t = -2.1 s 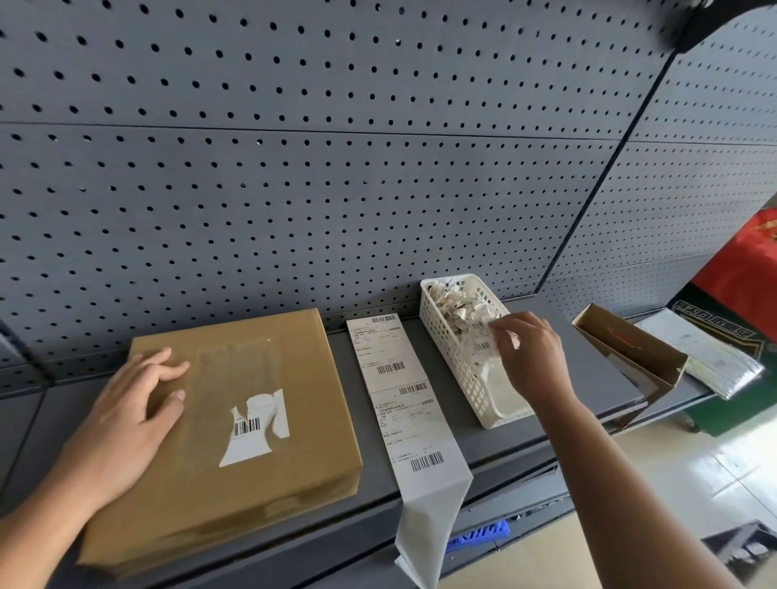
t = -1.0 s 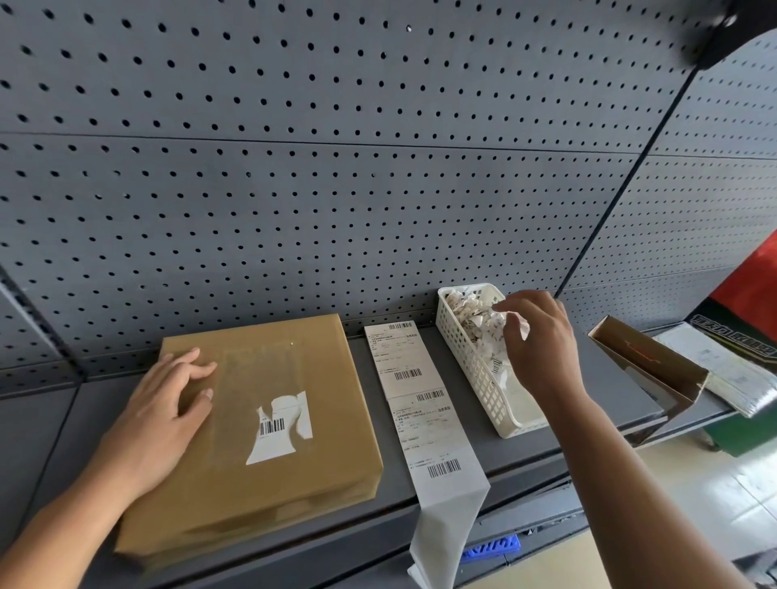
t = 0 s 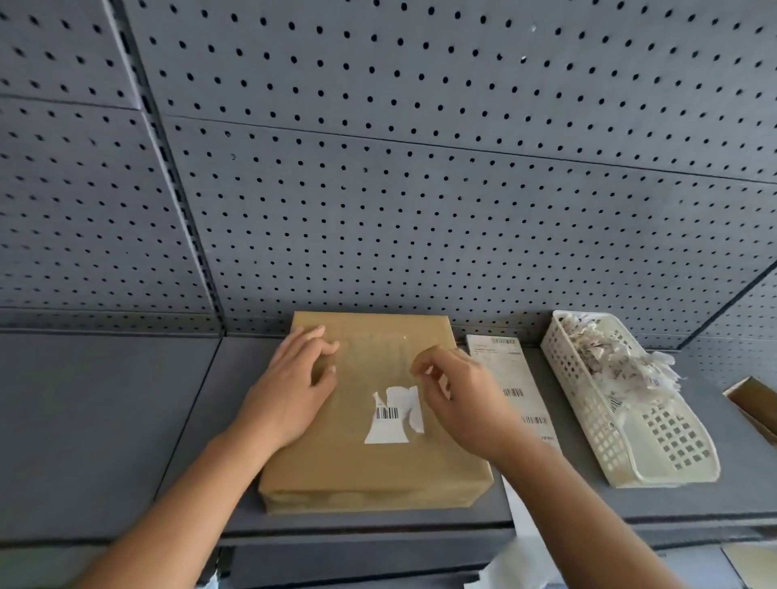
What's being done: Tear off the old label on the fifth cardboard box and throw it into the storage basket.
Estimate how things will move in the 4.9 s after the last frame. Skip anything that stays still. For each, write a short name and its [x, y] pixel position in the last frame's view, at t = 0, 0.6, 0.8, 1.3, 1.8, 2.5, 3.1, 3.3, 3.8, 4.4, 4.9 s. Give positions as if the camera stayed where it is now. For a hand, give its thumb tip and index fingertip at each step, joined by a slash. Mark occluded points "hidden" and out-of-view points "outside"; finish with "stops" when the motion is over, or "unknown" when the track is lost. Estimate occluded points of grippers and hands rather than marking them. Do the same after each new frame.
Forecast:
torn white label strip: [401, 398] [393, 398] [392, 397] [397, 397] [396, 393] [427, 397] [468, 358] [505, 357] [662, 359] [670, 366] [668, 388]
right hand: [428, 378]/[413, 373] [414, 391]/[396, 389] [407, 387]/[389, 387] [417, 390]/[398, 389] [397, 397]/[384, 387] [440, 384]/[434, 384] [466, 363]/[470, 354] [508, 359]/[506, 356] [680, 377]/[658, 358] [689, 371]/[683, 361] [654, 383]/[648, 380]

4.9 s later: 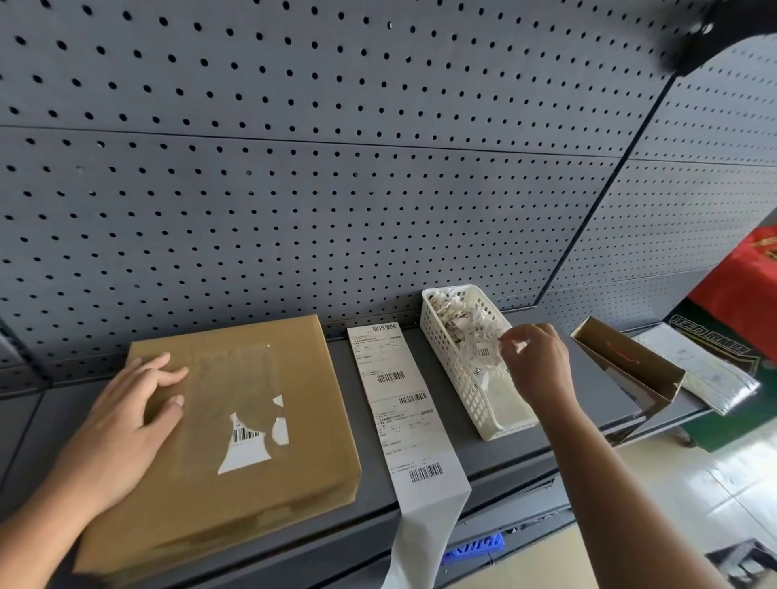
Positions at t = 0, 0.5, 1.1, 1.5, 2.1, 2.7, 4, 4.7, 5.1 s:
small oval white label scrap: [280, 431] [280, 431] [280, 431] [280, 431] [280, 431] [280, 431] [280, 435] [278, 433] [290, 410]
right hand: [504, 341]/[499, 339] [512, 310]/[499, 308] [419, 316]/[406, 313] [326, 363]/[310, 362] [299, 393]/[280, 400] [291, 399]/[275, 395] [283, 420]/[272, 425] [277, 430]/[270, 419] [297, 401]/[288, 401]

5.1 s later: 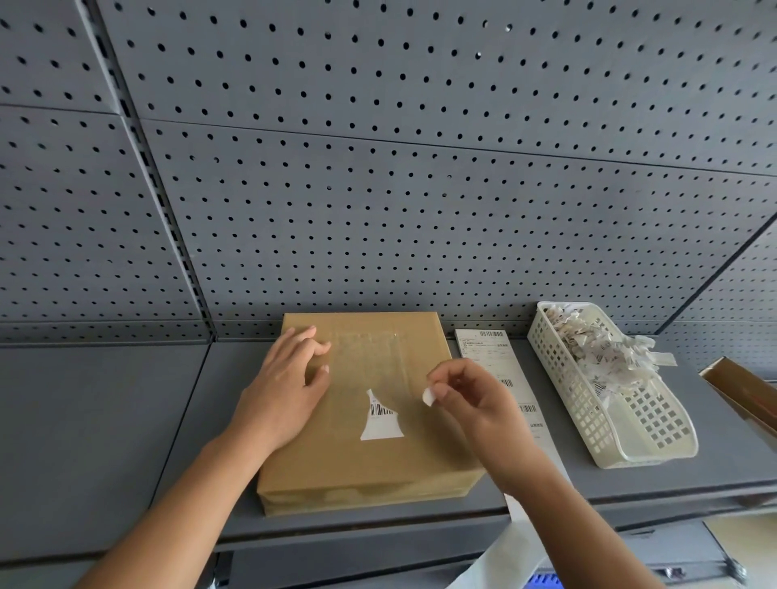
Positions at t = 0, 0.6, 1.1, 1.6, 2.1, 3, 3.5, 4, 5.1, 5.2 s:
small oval white label scrap: [429, 396] [461, 375] [577, 357] [668, 350] [648, 354] hidden hidden hidden hidden hidden
right hand: [435, 389]/[429, 387] [465, 369]/[457, 355] [581, 354]/[580, 340] [674, 349]/[675, 336] [652, 363]/[655, 354] [588, 325]/[578, 318] [461, 342]/[447, 341] [388, 386]/[375, 387] stops

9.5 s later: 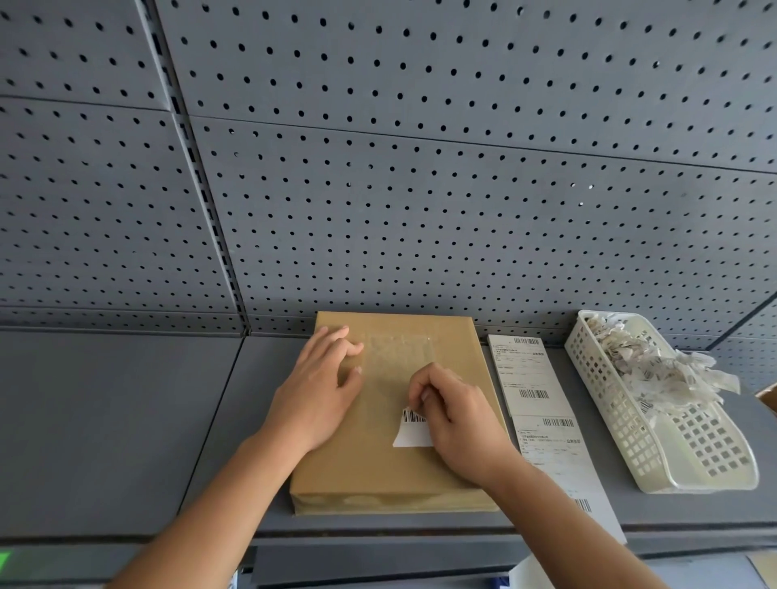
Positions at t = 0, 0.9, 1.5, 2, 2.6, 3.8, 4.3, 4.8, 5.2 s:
torn label piece with barcode: [414, 429] [416, 432] [414, 436] [451, 400] [522, 389] [701, 369] [721, 377] stops
right hand: [433, 394]/[413, 401] [431, 409]/[426, 408] [424, 421]/[413, 425] [450, 406]/[452, 390] [526, 381]/[526, 384] [706, 373]/[704, 367] [701, 360]/[693, 354] [598, 347]/[588, 338] [482, 380]/[475, 376]

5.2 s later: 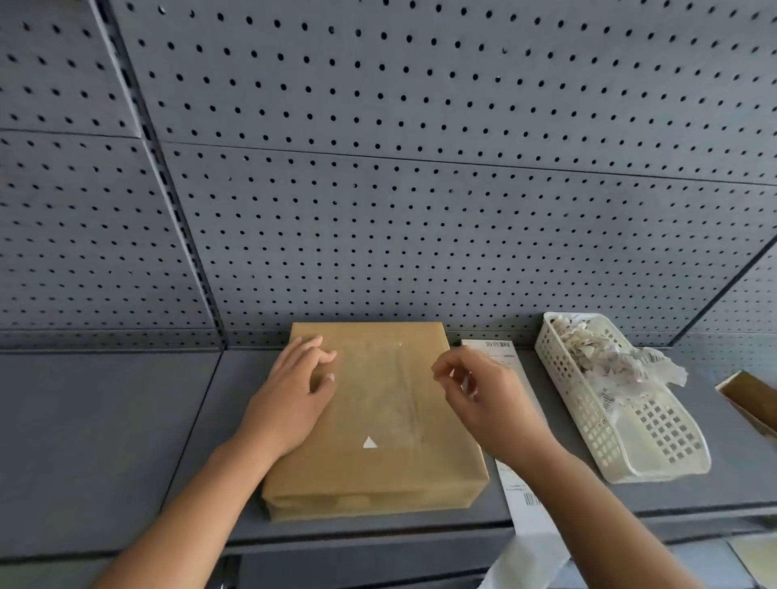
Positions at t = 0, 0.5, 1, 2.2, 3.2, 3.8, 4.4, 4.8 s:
tiny triangular white label scrap: [370, 443] [370, 443] [368, 443] [367, 447] [445, 395] [646, 356] [652, 360] [650, 351]
right hand: [445, 380]/[436, 377] [392, 427]/[373, 433] [389, 429]/[372, 435] [378, 440]/[370, 434] [450, 395]/[445, 389] [652, 360]/[648, 353] [661, 369]/[657, 365] [657, 357]/[654, 352]

